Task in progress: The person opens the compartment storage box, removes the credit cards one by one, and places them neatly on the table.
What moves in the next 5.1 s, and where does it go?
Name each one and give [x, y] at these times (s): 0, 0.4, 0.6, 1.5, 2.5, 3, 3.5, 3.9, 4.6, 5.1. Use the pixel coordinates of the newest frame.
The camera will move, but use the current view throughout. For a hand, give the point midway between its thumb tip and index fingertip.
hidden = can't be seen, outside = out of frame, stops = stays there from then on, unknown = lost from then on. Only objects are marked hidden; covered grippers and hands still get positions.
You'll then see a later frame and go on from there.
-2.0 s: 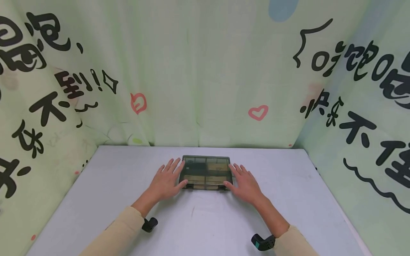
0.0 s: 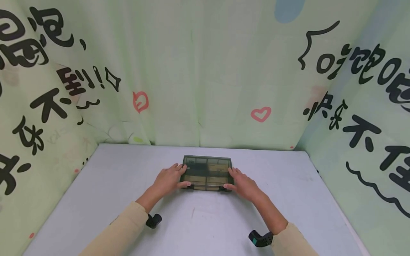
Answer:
right hand: [232, 176] [231, 180] [231, 181] [230, 175] [232, 176] [233, 173] [236, 163] [238, 158] [236, 153] [235, 151]

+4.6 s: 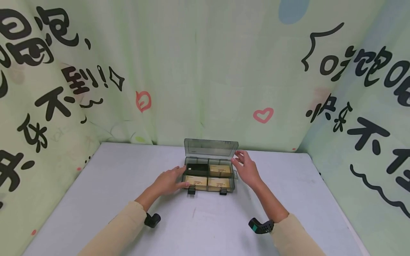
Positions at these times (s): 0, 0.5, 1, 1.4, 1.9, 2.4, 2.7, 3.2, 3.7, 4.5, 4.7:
right hand: [239, 154] [237, 152] [236, 152] [236, 156] [235, 163] [232, 164] [230, 165] stops

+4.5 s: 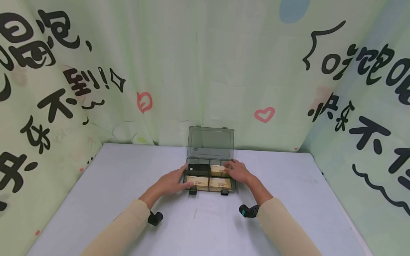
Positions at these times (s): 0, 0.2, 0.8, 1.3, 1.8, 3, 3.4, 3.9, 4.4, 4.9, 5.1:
yellow credit card: [222, 169] [222, 169] [221, 168] [222, 167] [225, 163] [235, 165] [238, 165] [243, 165] [247, 168] [246, 173] [246, 173]
right hand: [230, 167] [230, 167] [230, 165] [232, 167] [235, 161] [248, 158] [251, 159] [256, 160] [260, 162] [257, 168] [256, 168]

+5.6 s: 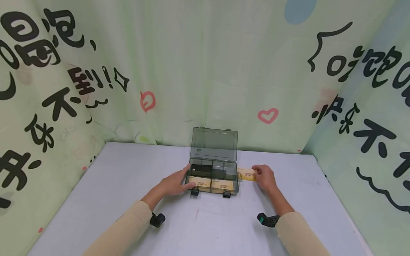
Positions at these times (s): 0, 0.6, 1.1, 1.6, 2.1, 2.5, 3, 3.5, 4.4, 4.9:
right hand: [257, 169] [257, 167] [252, 163] [243, 161] [235, 161] [230, 161] [222, 161] [217, 163] [213, 165] [212, 166]

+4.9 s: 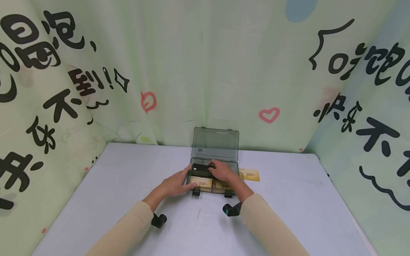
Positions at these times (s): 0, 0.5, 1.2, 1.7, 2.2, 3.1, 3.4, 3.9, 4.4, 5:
black credit card: [203, 168] [204, 167] [204, 165] [207, 159] [216, 160] [223, 161] [226, 161] [233, 162] [240, 165] [252, 167]
right hand: [213, 166] [215, 164] [216, 163] [221, 157] [229, 155] [236, 156] [240, 156] [246, 156] [253, 158] [265, 161]

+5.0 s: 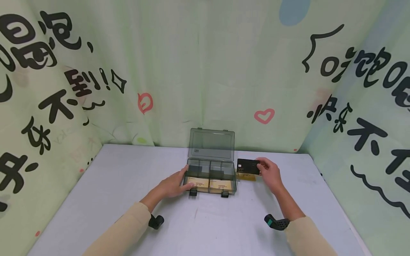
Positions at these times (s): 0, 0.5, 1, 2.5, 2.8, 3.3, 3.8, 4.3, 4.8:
black credit card: [249, 166] [264, 172] [268, 176] stops
right hand: [261, 161] [275, 167] [280, 170] [266, 166] [259, 165] [246, 166] [238, 171] [232, 176] [231, 178]

